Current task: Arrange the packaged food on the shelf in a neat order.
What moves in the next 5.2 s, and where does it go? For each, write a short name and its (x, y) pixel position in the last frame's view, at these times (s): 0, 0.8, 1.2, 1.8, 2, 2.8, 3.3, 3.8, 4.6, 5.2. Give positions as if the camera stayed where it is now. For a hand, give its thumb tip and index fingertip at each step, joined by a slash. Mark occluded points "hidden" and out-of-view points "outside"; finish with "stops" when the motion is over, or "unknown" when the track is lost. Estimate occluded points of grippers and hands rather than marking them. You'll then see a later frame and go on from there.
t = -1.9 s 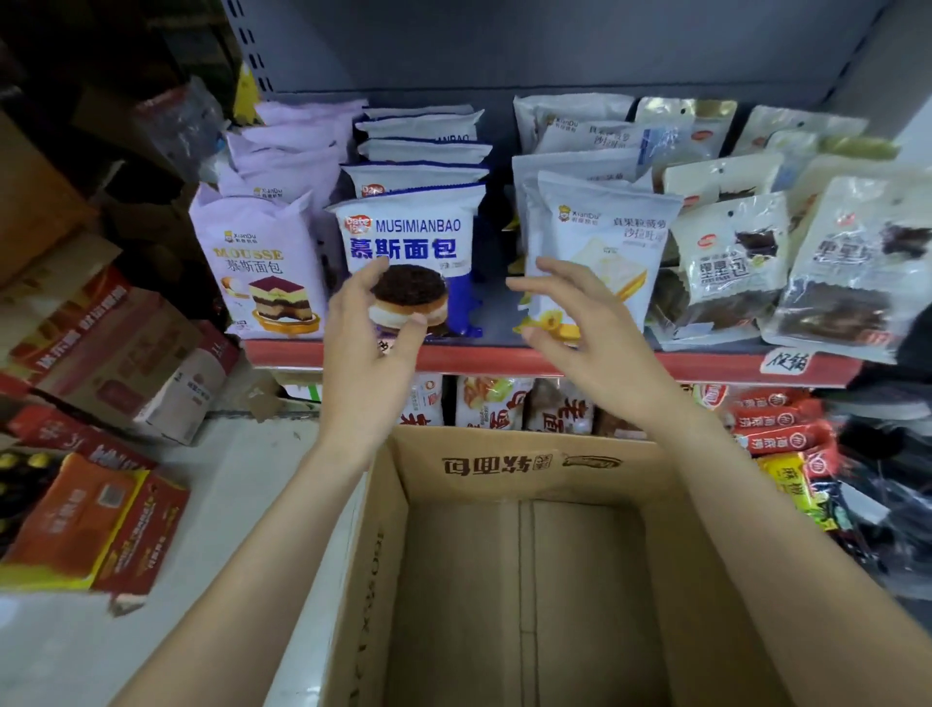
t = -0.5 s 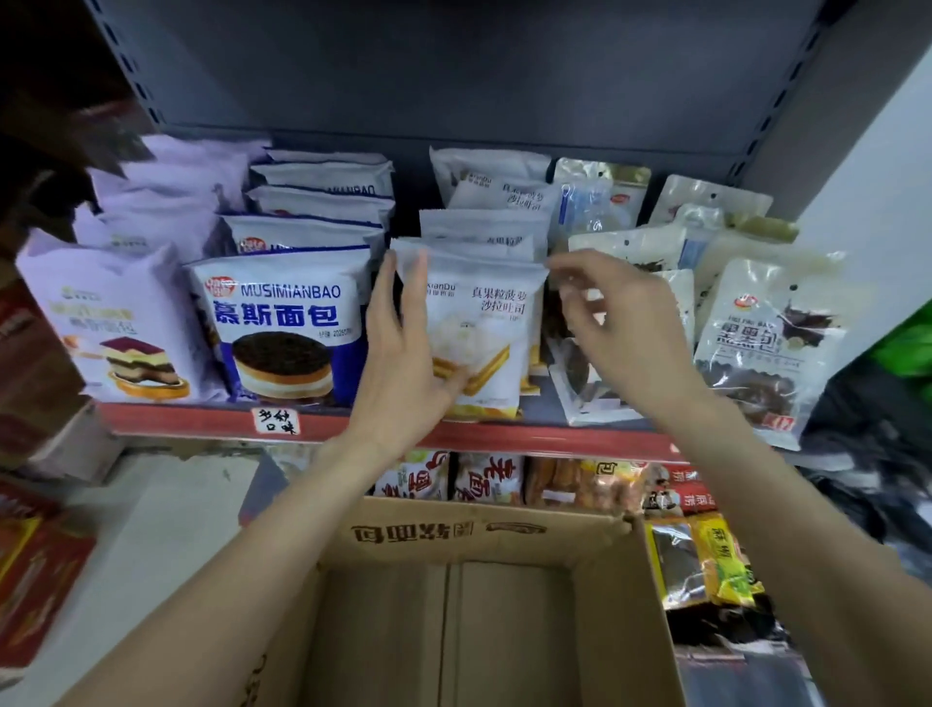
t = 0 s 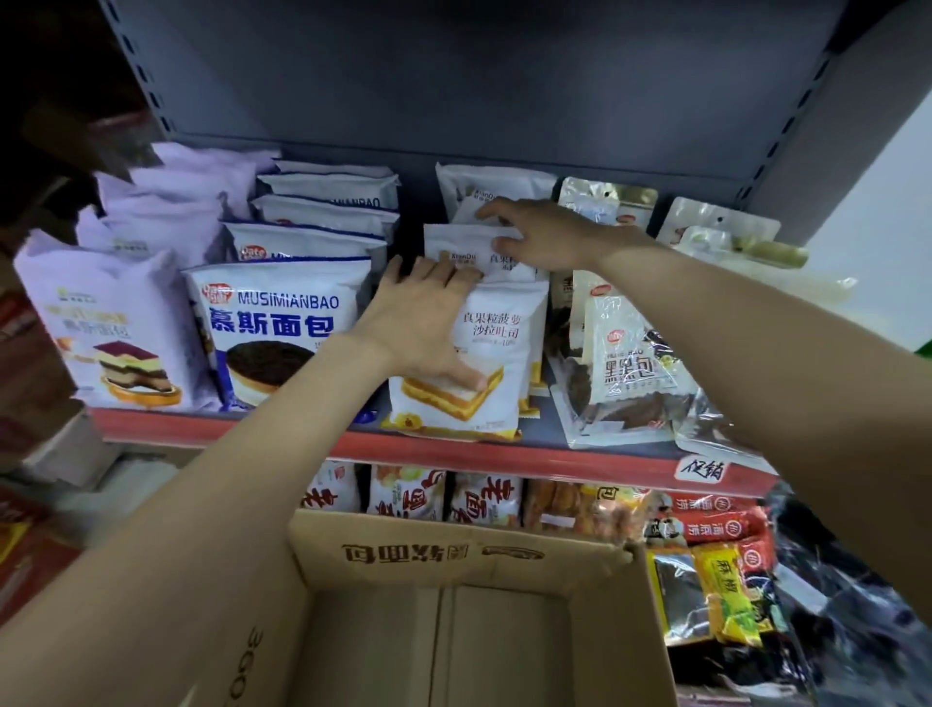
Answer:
white and yellow toast packet: (466, 359) (467, 357) (465, 362) (462, 359) (461, 359) (444, 361) (446, 367) (452, 358) (466, 348) (461, 309)
white and yellow toast packet: (478, 251) hidden hidden (505, 267) (506, 265) (474, 305) (469, 303) (474, 285) (472, 260) (462, 227)
white and yellow toast packet: (492, 216) (498, 237) (497, 242) (503, 226) (480, 234) (500, 251) (493, 246) (480, 223) (478, 223) (465, 200)
left hand: (484, 383)/(480, 262) (506, 355)/(487, 251) (506, 355)/(492, 261) (499, 361)/(497, 200) (501, 350)/(488, 230) (515, 282)/(493, 289) (516, 286)/(495, 293) (529, 285)/(504, 281) (471, 399)/(454, 280) (468, 368)/(403, 256)
right hand: (491, 244)/(477, 214) (522, 213)/(497, 223) (498, 216)/(507, 196) (530, 178)/(518, 193) (534, 202)/(522, 206) (535, 254)/(515, 231) (526, 249)/(518, 245) (537, 181)/(537, 189) (488, 307)/(537, 251) (454, 339)/(540, 248)

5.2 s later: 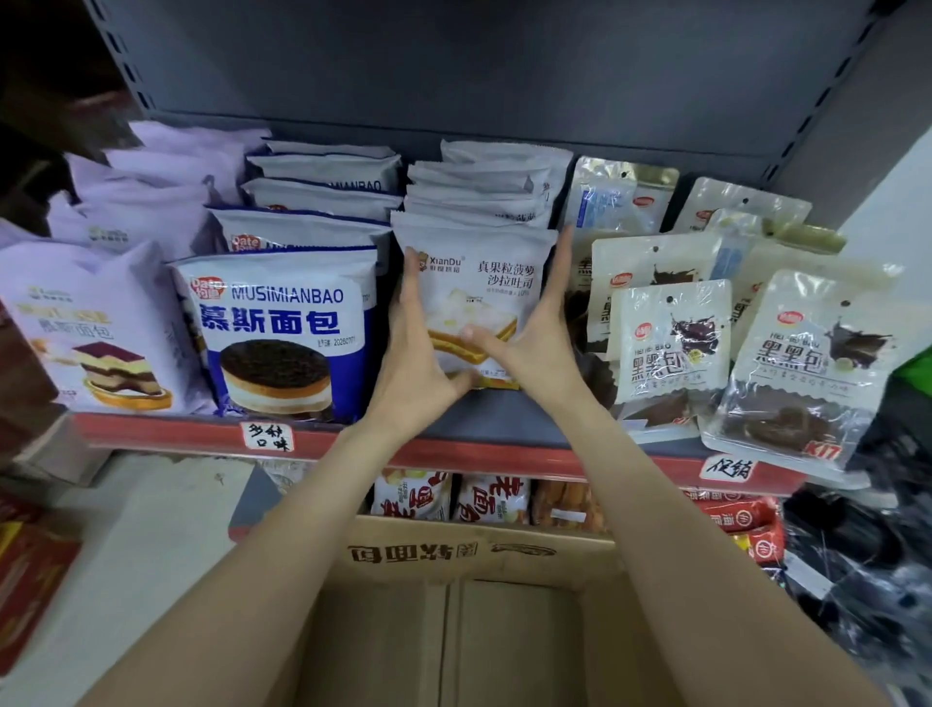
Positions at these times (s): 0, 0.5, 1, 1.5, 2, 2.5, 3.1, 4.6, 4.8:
white and yellow toast packet: (473, 211) (473, 208) (498, 206) (498, 216) (495, 216) (499, 217) (505, 211) (493, 211) (472, 212)
white and yellow toast packet: (507, 157) (507, 157) (494, 150) (489, 160) (467, 154) (469, 156) (474, 153) stops
left hand: (481, 364)/(411, 245) (479, 346)/(400, 249) (506, 320)/(495, 184) (508, 307)/(482, 191) (510, 310)/(484, 190) (512, 311)/(486, 190) (514, 309)/(501, 188) (497, 334)/(516, 201) (479, 325)/(445, 250)
right hand: (465, 333)/(557, 234) (462, 310)/(534, 240) (547, 167)/(519, 145) (484, 154)/(488, 145) (478, 131)/(469, 136) (502, 174)/(485, 157) (515, 167)/(499, 148) (534, 155)/(542, 117) (523, 298)/(536, 231)

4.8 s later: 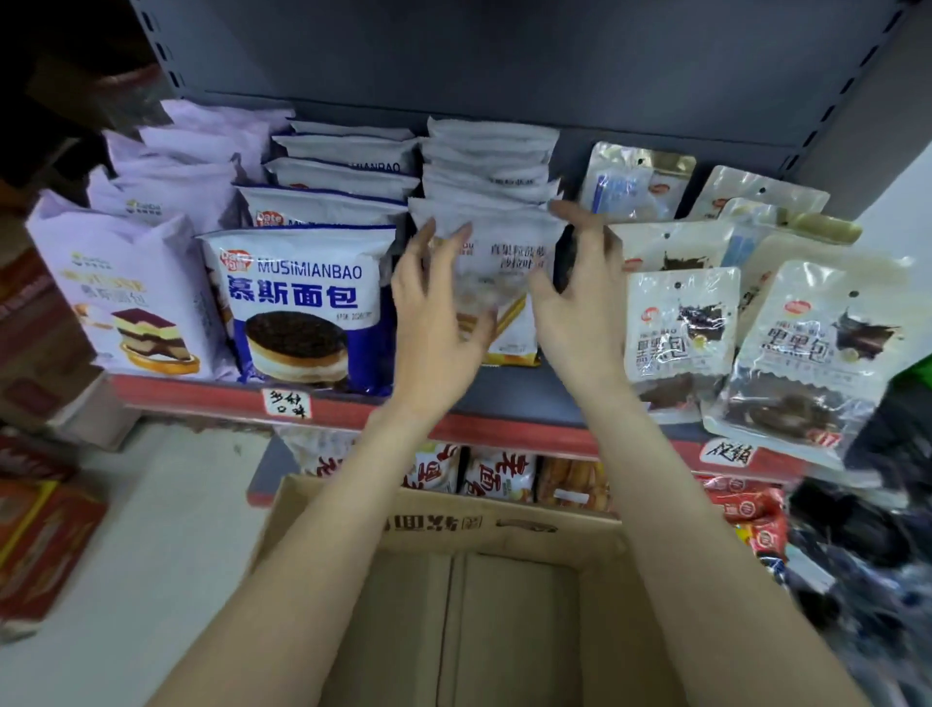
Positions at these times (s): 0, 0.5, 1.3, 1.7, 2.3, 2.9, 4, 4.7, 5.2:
cream chocolate bread pouch: (677, 340) (677, 340) (677, 340) (678, 338) (663, 332) (625, 345) (613, 351) (616, 339) (619, 345)
cream chocolate bread pouch: (667, 249) (667, 249) (667, 249) (667, 249) (662, 243) (622, 264) (623, 269) (638, 272) (631, 260)
cream chocolate bread pouch: (757, 192) (757, 192) (757, 192) (757, 192) hidden hidden (763, 193) (740, 195) (725, 220)
blue and gold snack pouch: (635, 184) (635, 184) (635, 184) (635, 184) (635, 184) (654, 202) (711, 186) stops
left hand: (492, 303)/(462, 229) (483, 325)/(427, 242) (492, 347)/(468, 279) (676, 397)/(618, 275) (700, 273)/(679, 206) (665, 301)/(628, 273) (621, 310)/(646, 276) (683, 290)/(637, 271) (667, 297)/(634, 283)
right hand: (535, 278)/(551, 212) (497, 327)/(513, 232) (592, 374)/(595, 297) (725, 381)/(717, 327) (742, 164)/(708, 162) (674, 147)/(652, 153) (755, 182)/(757, 178) (746, 184)/(736, 184) (677, 208)/(667, 196)

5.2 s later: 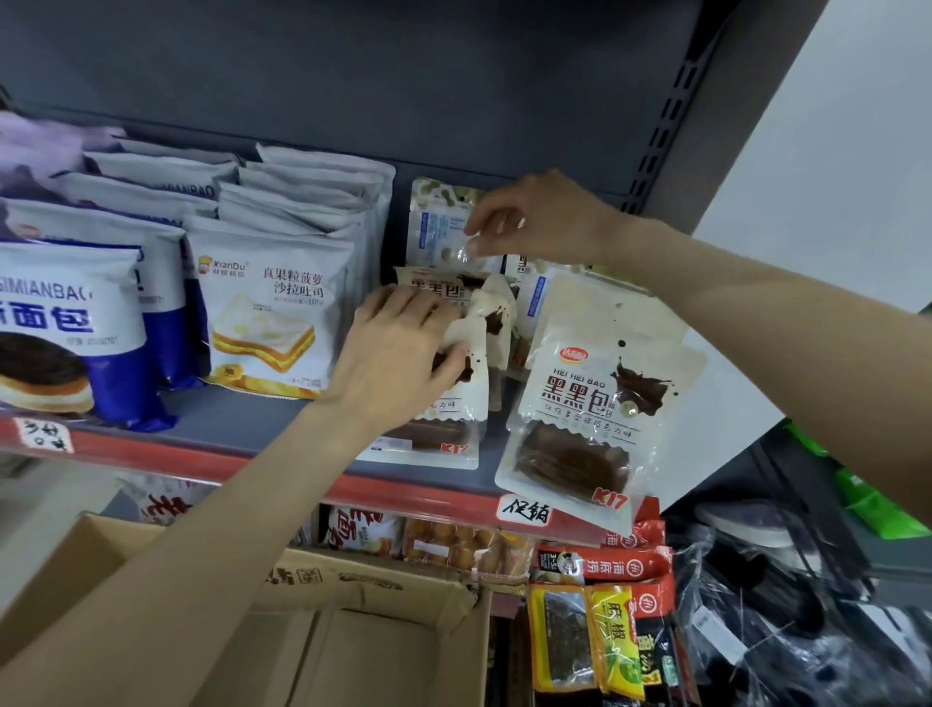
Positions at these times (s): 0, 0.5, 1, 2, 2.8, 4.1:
cream chocolate bread pouch: (425, 386) (402, 384) (393, 378) (419, 378) (423, 365) (414, 368)
cream chocolate bread pouch: (466, 299) (463, 324) (448, 294) (415, 280) (418, 271) (432, 271)
cream chocolate bread pouch: (524, 262) (452, 269) (418, 262) hidden hidden hidden
cream chocolate bread pouch: (590, 420) (590, 420) (590, 420) (590, 420) (590, 420) (575, 397)
left hand: (457, 339)/(440, 322) (428, 339)/(448, 315) (407, 405)/(354, 297) (402, 438)/(336, 302) (404, 429)/(358, 311) (571, 449)/(531, 333)
right hand: (463, 246)/(469, 235) (467, 234)/(460, 261) (453, 289)/(449, 265) (419, 259)/(426, 256) (423, 255)/(417, 245) (592, 245)/(577, 241)

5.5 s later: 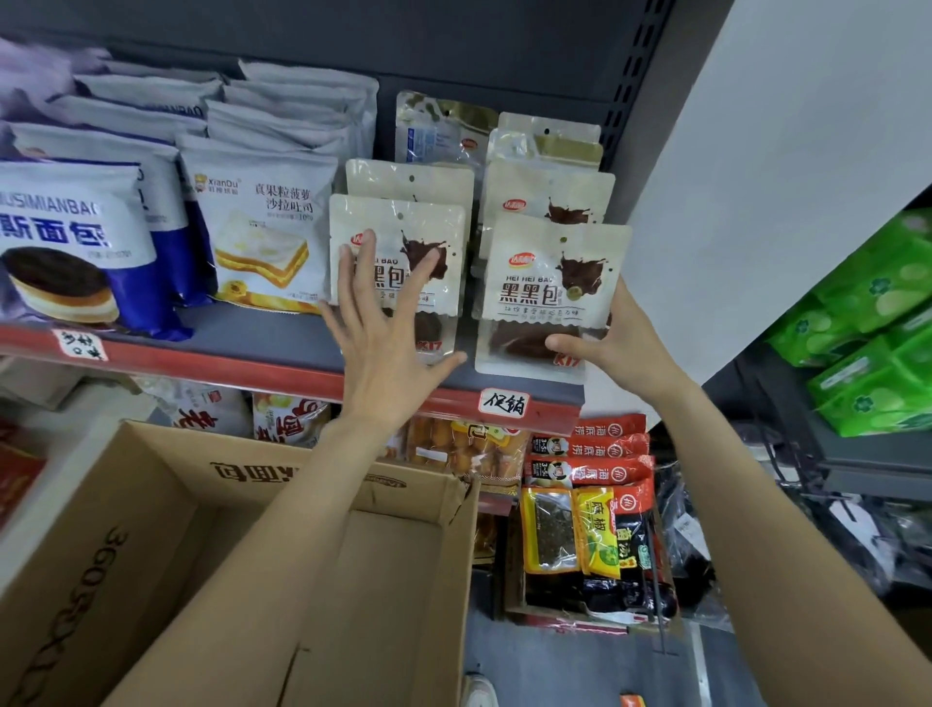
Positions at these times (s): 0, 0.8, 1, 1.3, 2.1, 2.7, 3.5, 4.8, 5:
cream chocolate bread pouch: (409, 184) (409, 184) (409, 184) (409, 184) (415, 190) (423, 192) (408, 203) (420, 193) (422, 189)
left hand: (461, 347)/(420, 246) (417, 331)/(378, 223) (415, 329)/(384, 216) (416, 317)/(352, 201) (376, 229)/(378, 206) (394, 209)/(392, 177) (366, 235)/(386, 201) (407, 301)/(362, 222) (428, 295)/(368, 216)
right hand: (547, 338)/(570, 271) (542, 341)/(626, 247) (538, 358)/(548, 258) (545, 309)/(545, 247) (434, 127)/(425, 131) (440, 173)/(432, 129) (452, 129)/(443, 115) (448, 154)/(441, 137) (447, 136)/(444, 126)

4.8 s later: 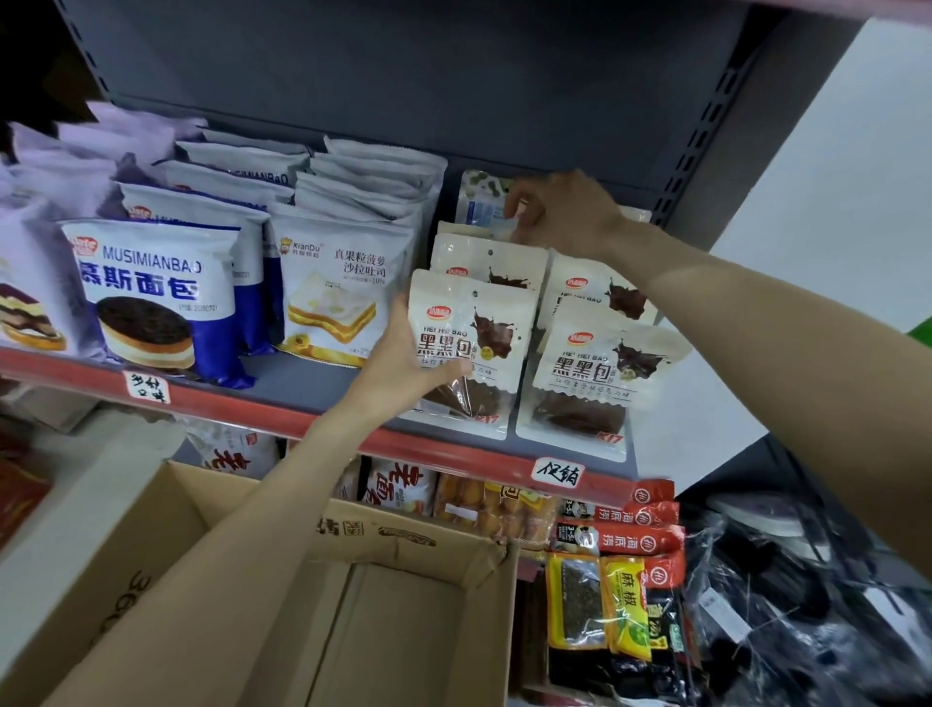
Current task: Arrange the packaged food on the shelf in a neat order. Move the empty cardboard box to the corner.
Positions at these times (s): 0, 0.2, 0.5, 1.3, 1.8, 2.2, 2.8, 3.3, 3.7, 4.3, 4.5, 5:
empty cardboard box: (323, 612) (323, 612) (323, 612) (323, 612) (323, 612) (323, 612) (323, 612) outside outside outside outside outside
left hand: (469, 365)/(434, 289) (493, 363)/(436, 283) (490, 376)/(421, 274) (442, 405)/(449, 328) (429, 409)/(446, 332) (374, 441)/(382, 411) outside outside outside unknown
right hand: (516, 231)/(509, 215) (513, 214)/(510, 204) (517, 221)/(511, 212) (597, 433)/(624, 361) (606, 436)/(624, 360) (567, 525)/(584, 486) outside outside outside outside outside outside

